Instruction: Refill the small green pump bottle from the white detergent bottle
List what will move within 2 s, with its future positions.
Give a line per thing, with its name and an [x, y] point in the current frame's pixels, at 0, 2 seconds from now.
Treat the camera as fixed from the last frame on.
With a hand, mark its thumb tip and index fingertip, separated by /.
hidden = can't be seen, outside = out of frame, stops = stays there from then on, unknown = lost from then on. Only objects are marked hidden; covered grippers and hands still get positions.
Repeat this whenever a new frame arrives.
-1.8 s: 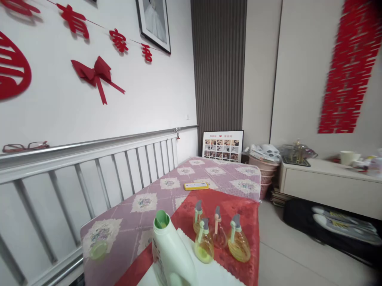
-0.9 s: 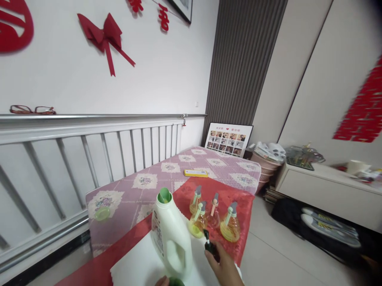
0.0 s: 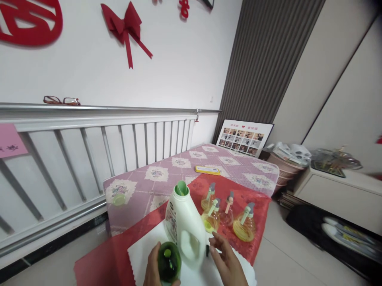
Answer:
white detergent bottle: [186, 226] [212, 257]
right hand: [211, 245]/[210, 235] [236, 250]/[241, 239]

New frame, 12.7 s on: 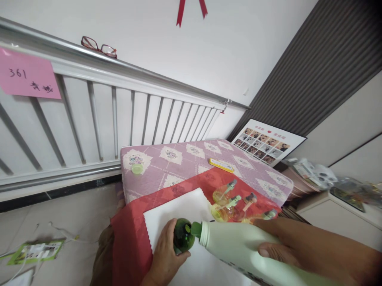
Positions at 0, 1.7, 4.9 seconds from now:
right hand: [262, 253]/[254, 251] [260, 243]/[261, 251] unknown

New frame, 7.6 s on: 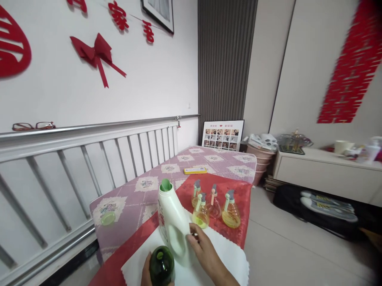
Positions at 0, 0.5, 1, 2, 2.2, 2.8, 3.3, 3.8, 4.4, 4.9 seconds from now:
small dark green bottle: hidden [161, 267] [163, 268] outside outside outside stops
black pump head with tube: hidden [199, 243] [209, 259] [193, 252] [182, 264] [182, 281] [186, 284] [184, 282] [185, 281] [184, 285]
right hand: [189, 232]/[186, 228] [199, 251]/[198, 241] [209, 257]/[206, 260] [188, 262]/[189, 247] [179, 275]/[178, 258] outside/[178, 273] outside/[177, 282] outside/[175, 279] outside/[178, 283] outside/[174, 270]

